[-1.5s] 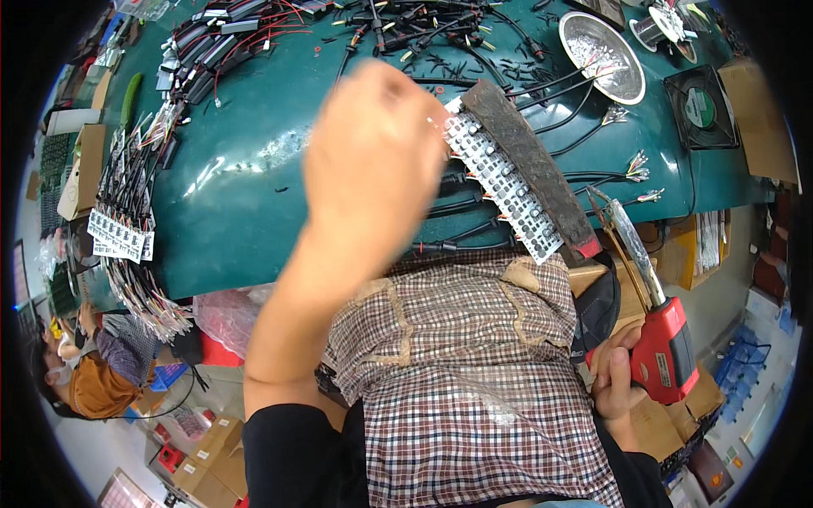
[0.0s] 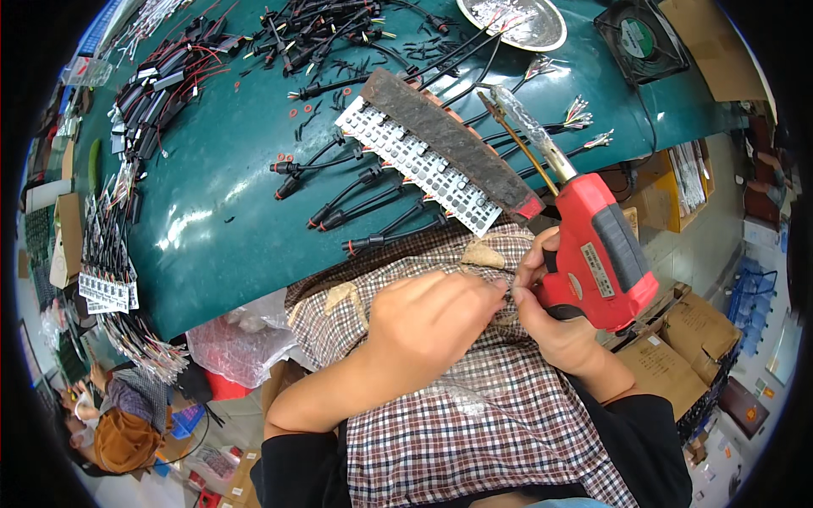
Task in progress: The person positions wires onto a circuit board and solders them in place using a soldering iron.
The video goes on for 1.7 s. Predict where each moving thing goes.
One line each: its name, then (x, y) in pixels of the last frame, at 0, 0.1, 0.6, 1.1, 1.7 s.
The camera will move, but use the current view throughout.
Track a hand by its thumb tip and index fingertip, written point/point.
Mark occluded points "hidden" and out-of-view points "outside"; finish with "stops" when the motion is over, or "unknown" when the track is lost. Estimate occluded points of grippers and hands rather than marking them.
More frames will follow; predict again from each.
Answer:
red soldering gun: (589, 239) (590, 240) (628, 278) (608, 317) (598, 309)
left hand: (494, 304)/(496, 290) (491, 303)/(493, 289) (449, 241)/(444, 227) (453, 245)/(446, 236) (451, 238)/(447, 233)
right hand: (510, 293)/(532, 242) (509, 291)/(532, 242) (558, 315)/(575, 270) (563, 348)/(568, 334) (555, 346)/(559, 329)

